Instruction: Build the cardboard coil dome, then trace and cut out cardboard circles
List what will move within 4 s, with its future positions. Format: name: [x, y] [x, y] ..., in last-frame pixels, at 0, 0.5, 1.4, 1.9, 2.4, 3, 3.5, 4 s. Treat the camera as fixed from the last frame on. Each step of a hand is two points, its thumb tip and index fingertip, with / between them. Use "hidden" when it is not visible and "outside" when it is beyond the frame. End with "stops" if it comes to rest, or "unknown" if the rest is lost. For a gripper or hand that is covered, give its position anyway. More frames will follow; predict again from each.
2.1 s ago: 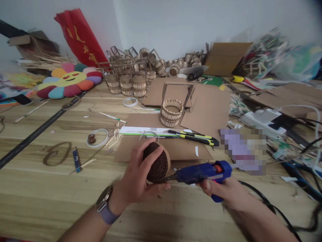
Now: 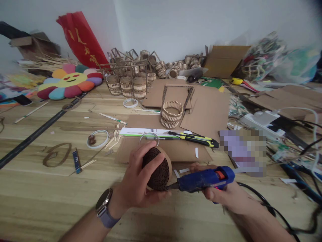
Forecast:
dark brown cardboard coil dome: [158, 169] [160, 172] [161, 174] [156, 156] [153, 154] stops
blue hot glue gun: [208, 180] [209, 181] [210, 184] [207, 175] [184, 203] [178, 212] [177, 217] [209, 184]
left hand: [169, 193]/[167, 155] [171, 196]/[169, 157] [170, 198]/[171, 158] [166, 173]/[162, 143] [186, 169]/[187, 174] [217, 182]/[206, 193] [225, 185]/[206, 200] [160, 158]/[156, 138]
right hand: [204, 194]/[196, 186] [205, 197]/[191, 177] [210, 202]/[206, 197] [209, 190]/[204, 190] [190, 223]/[183, 222] [185, 234]/[180, 225] [186, 241]/[180, 228] [223, 201]/[203, 202]

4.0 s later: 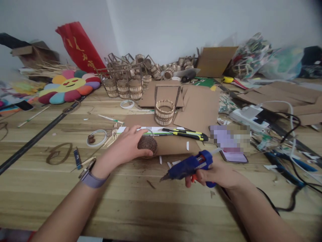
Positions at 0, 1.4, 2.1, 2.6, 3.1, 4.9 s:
dark brown cardboard coil dome: [147, 145] [148, 150] [149, 152] stops
blue hot glue gun: [191, 166] [185, 159] [185, 161] [187, 162] [188, 164] [186, 165]
left hand: [153, 151]/[149, 133] [158, 168]/[154, 138] [157, 169]/[156, 143] stops
right hand: [198, 175]/[188, 183] [181, 167]/[176, 171] [182, 170]/[175, 171] [180, 171]/[182, 171] [181, 173]/[180, 168] [182, 176]/[192, 173]

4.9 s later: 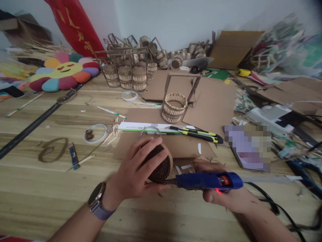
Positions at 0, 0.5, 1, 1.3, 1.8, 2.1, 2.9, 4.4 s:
blue hot glue gun: [209, 182] [210, 182] [210, 180] [210, 180] [210, 181] [211, 182] hidden [215, 171]
right hand: [209, 203]/[213, 190] [208, 205]/[205, 189] [211, 202]/[204, 192] [211, 200]/[204, 192] [211, 202]/[212, 190] [212, 202]/[212, 188] unknown

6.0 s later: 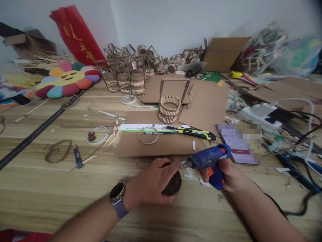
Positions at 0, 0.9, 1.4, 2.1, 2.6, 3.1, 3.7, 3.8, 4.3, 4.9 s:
blue hot glue gun: [210, 159] [210, 157] [210, 158] [207, 154] [205, 159] [203, 159] [200, 160] stops
small brown wooden bead: [92, 138] hidden hidden [156, 142] [158, 148] [157, 147] [159, 148] [159, 147] [160, 148] [162, 149]
left hand: [174, 199]/[182, 166] [88, 137]/[90, 137] [97, 132]/[96, 132] [155, 137]/[159, 142] [160, 151]/[160, 144] [158, 149]/[159, 142] [160, 149]/[159, 142] [160, 149]/[159, 142] [161, 150]/[159, 144] [162, 150]/[159, 145]
right hand: [222, 161]/[206, 177] [220, 158]/[205, 176] [218, 159]/[201, 174] [211, 157]/[198, 170] [201, 167]/[188, 168] [194, 163]/[189, 168] [187, 163]/[191, 170] [188, 163]/[193, 171] [187, 164]/[195, 171] [188, 163]/[196, 171]

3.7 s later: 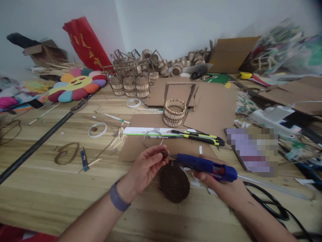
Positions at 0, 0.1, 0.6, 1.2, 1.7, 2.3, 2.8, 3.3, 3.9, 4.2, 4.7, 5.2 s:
right hand: [194, 171]/[198, 178] [194, 171]/[200, 179] [193, 172]/[202, 179] [194, 171]/[203, 179] [196, 171]/[204, 180] stops

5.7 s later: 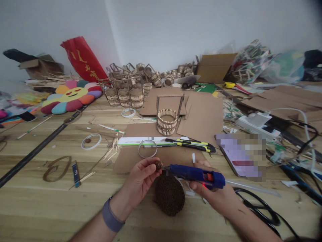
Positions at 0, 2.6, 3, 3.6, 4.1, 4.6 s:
dark brown cardboard coil dome: [170, 196] [174, 197] [174, 196] [171, 192] [179, 161] [174, 161]
blue hot glue gun: [197, 175] [279, 146] [268, 148] [264, 145] stops
small brown wooden bead: [157, 165] hidden hidden [171, 191] [181, 162] [177, 163]
left hand: [157, 167]/[156, 160] [169, 194]/[174, 203] [170, 193]/[175, 202] [157, 198]/[158, 188] [172, 159]/[167, 154] [172, 160]/[170, 159]
right hand: [184, 179]/[198, 187] [269, 139]/[271, 150] [275, 150]/[273, 151] [186, 192]/[178, 185] [187, 158]/[183, 162] [180, 157]/[176, 164]

